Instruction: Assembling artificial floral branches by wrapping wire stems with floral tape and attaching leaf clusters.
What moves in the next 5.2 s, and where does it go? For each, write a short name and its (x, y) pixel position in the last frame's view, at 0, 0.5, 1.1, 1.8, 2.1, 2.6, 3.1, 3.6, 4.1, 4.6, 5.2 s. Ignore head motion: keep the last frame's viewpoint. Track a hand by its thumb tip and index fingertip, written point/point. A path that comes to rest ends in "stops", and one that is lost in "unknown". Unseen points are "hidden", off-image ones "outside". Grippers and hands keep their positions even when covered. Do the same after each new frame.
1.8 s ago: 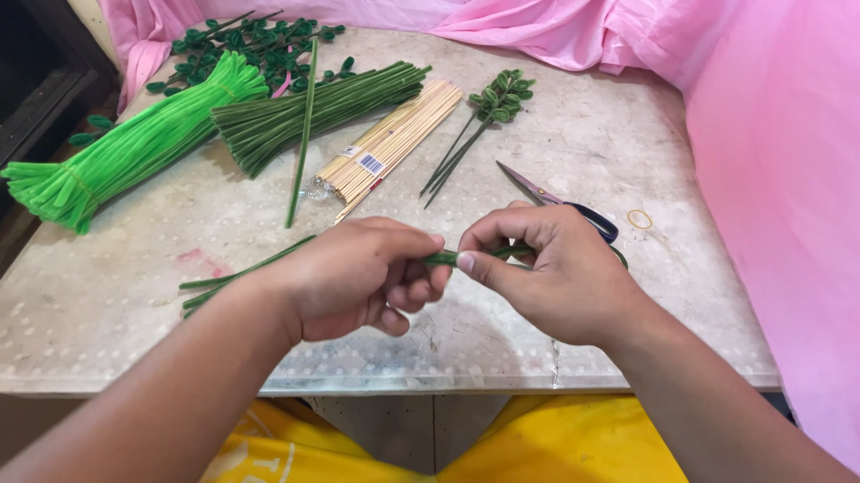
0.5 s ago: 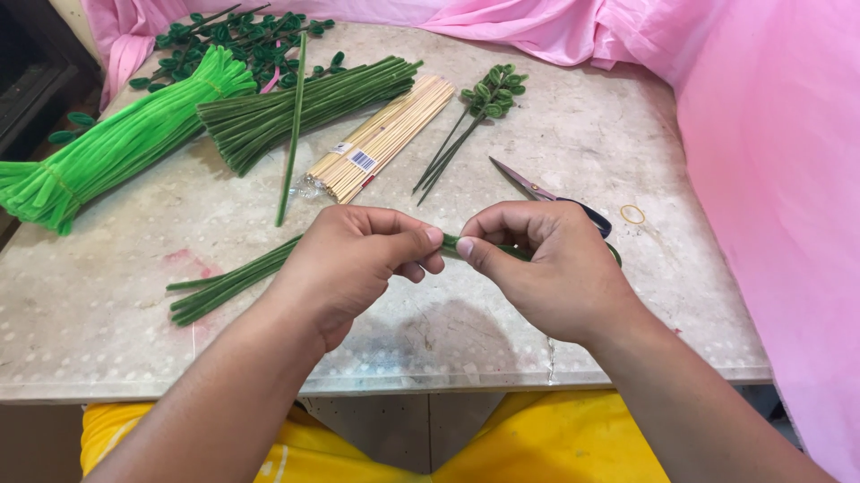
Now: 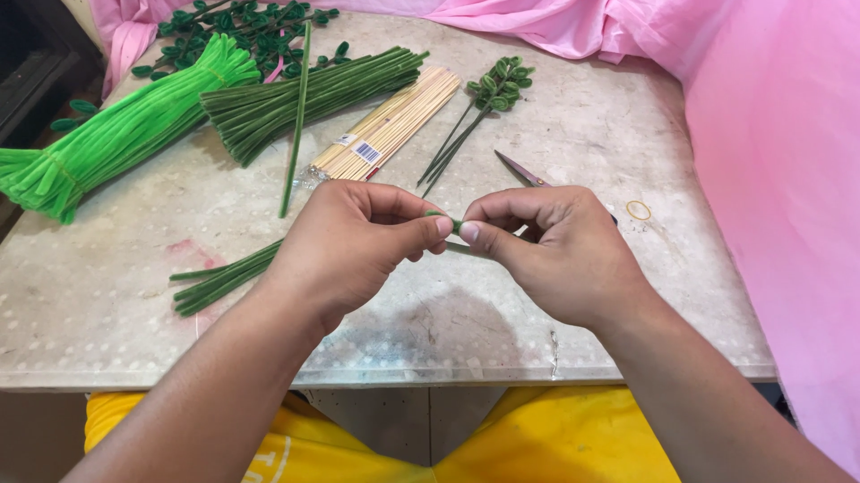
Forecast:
short green pipe cleaner: (456, 225) (460, 216) (450, 222) (447, 195) (437, 259) (448, 272) (478, 242) (469, 200) (469, 214) (450, 230) (469, 222)
left hand: (454, 222)/(448, 235) (433, 201)/(435, 212) (444, 242)/(443, 245) (429, 248)/(418, 254) (432, 262)/(435, 270) (434, 241)/(425, 266) (424, 257)/(438, 272) (456, 248)/(448, 223) (444, 257)/(431, 254) (436, 278)/(439, 306) (455, 264)/(456, 273)
right hand: (459, 227)/(460, 240) (467, 224)/(465, 238) (449, 207)/(453, 206) (433, 245)/(436, 248) (439, 260)/(441, 271) (445, 255)/(440, 245) (438, 268)/(451, 270) (462, 230)/(470, 230) (453, 238)/(457, 244) (435, 265)/(445, 272) (450, 248)/(460, 265)

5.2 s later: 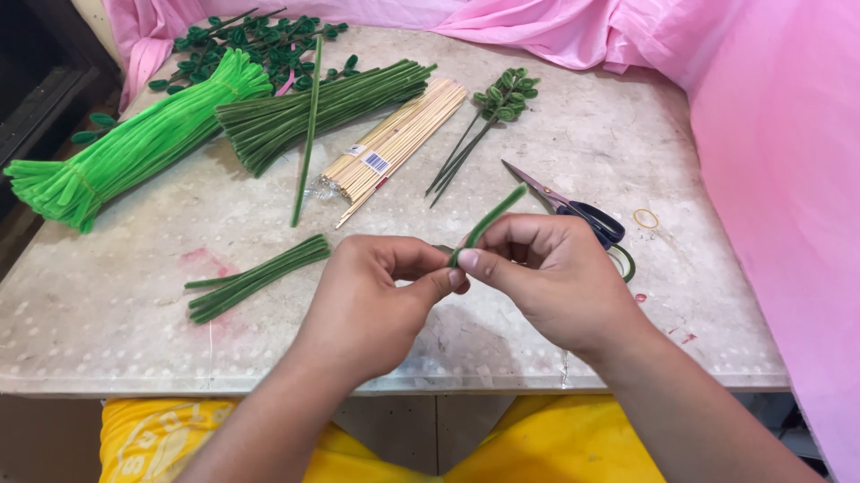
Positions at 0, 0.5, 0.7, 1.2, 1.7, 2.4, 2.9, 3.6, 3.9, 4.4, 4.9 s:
short green pipe cleaner: (477, 232) (475, 293) (504, 233) (499, 208) (506, 220) (492, 226) (491, 211) (467, 231) (457, 238) (464, 288) (473, 288)
left hand: (464, 273)/(465, 282) (429, 314)/(433, 328) (457, 243)/(456, 260) (468, 196)/(466, 206) (493, 229)/(470, 255) (494, 259)/(497, 264) (477, 223)/(495, 233) (471, 253)/(472, 264) (455, 248)/(457, 264) (457, 283)/(438, 325) (463, 287)/(465, 304)
right hand: (459, 258)/(469, 275) (465, 314)/(466, 321) (478, 248)/(478, 249) (485, 215)/(475, 217) (503, 229)/(507, 238) (486, 227)/(501, 249) (489, 203)/(508, 215) (468, 229)/(467, 230) (462, 245)/(449, 237) (461, 276)/(477, 309) (473, 289)/(465, 279)

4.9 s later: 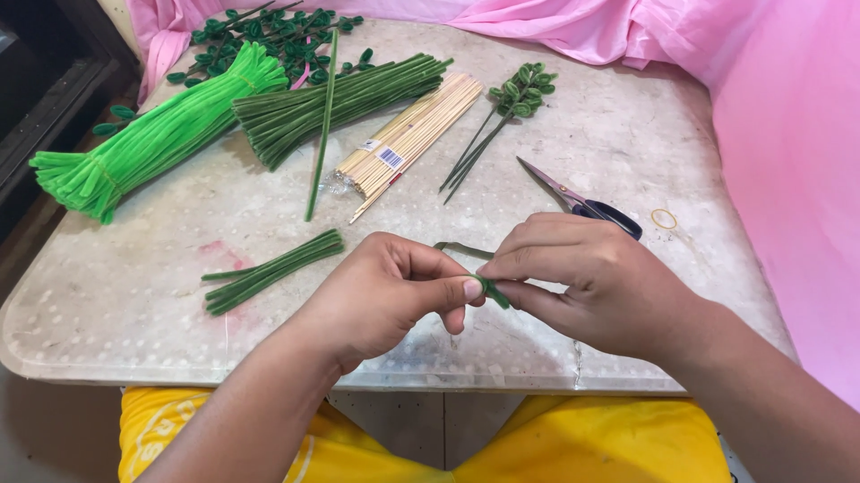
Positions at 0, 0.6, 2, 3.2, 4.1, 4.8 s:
short green pipe cleaner: (490, 288) (506, 258) (496, 269) stops
short green pipe cleaner: hidden hidden hidden hidden (294, 188) (454, 298)
small bunch of cut green pipe cleaners: (274, 270) (274, 270) (283, 268) (278, 257) (289, 279) (289, 258)
left hand: (480, 288)/(482, 304) (499, 273)/(488, 306) (329, 262)/(331, 247) (299, 259)/(304, 235) (293, 211)/(299, 202) (463, 257)/(460, 282)
right hand: (492, 291)/(483, 280) (506, 265)/(541, 284) (522, 290)/(523, 254) (518, 288)/(516, 268) (522, 284)/(519, 262) (466, 227)/(460, 227)

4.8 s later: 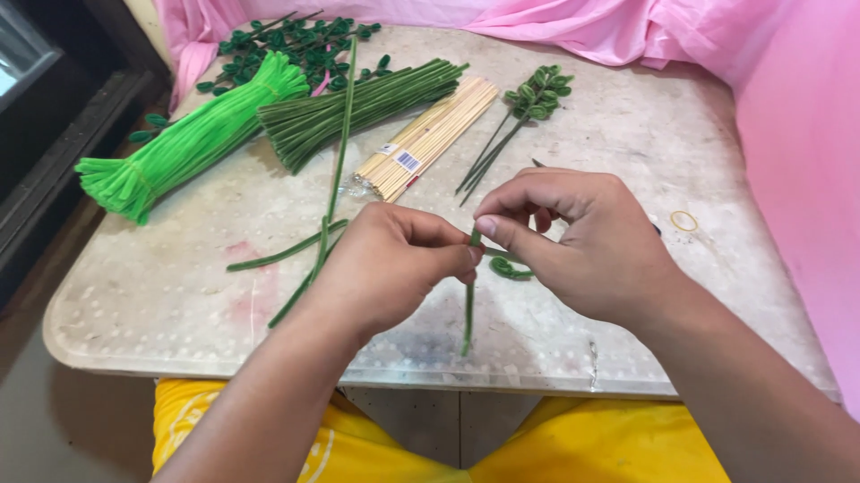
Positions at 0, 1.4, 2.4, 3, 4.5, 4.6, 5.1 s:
short green pipe cleaner: (470, 293) (506, 219) (485, 262) (488, 264) (495, 199) (495, 194) (487, 229)
left hand: (479, 254)/(476, 277) (482, 181)/(506, 243) (484, 263)/(482, 279) (476, 262)/(475, 279) (475, 244)/(468, 249) (477, 242)/(470, 245) (493, 241)/(486, 251)
right hand: (482, 225)/(476, 225) (518, 227)/(515, 238) (489, 262)/(490, 279) (496, 264)/(502, 284) (487, 239)/(484, 238) (490, 238)/(485, 226) (501, 236)/(495, 239)

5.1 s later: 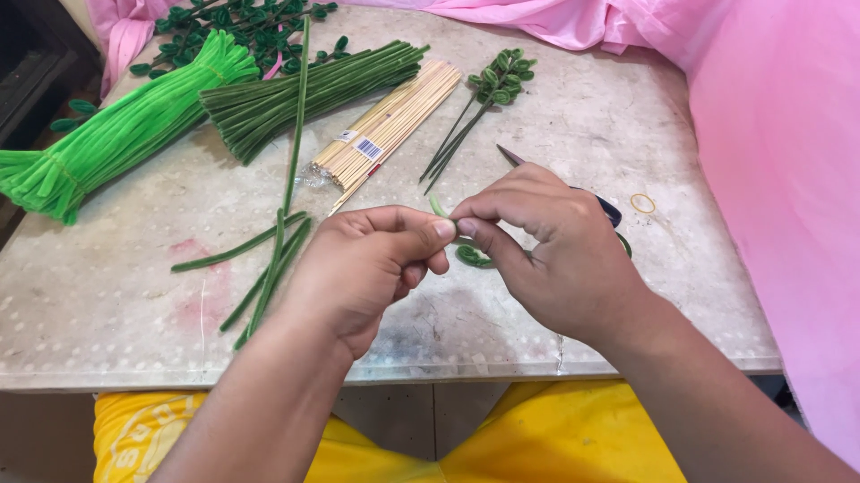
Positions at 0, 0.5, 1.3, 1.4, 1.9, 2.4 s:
short green pipe cleaner: (445, 217) (462, 280) (473, 225) (493, 209) (500, 204) (479, 239)
left hand: (453, 230)/(446, 240) (448, 231)/(451, 246) (446, 263)/(451, 280) (458, 235)/(452, 241) (458, 237)/(452, 238) (456, 285)/(460, 307)
right hand: (459, 225)/(454, 228) (467, 245)/(461, 241) (454, 262)/(461, 278) (466, 237)/(476, 251) (475, 212)/(471, 215) (469, 266)/(497, 282)

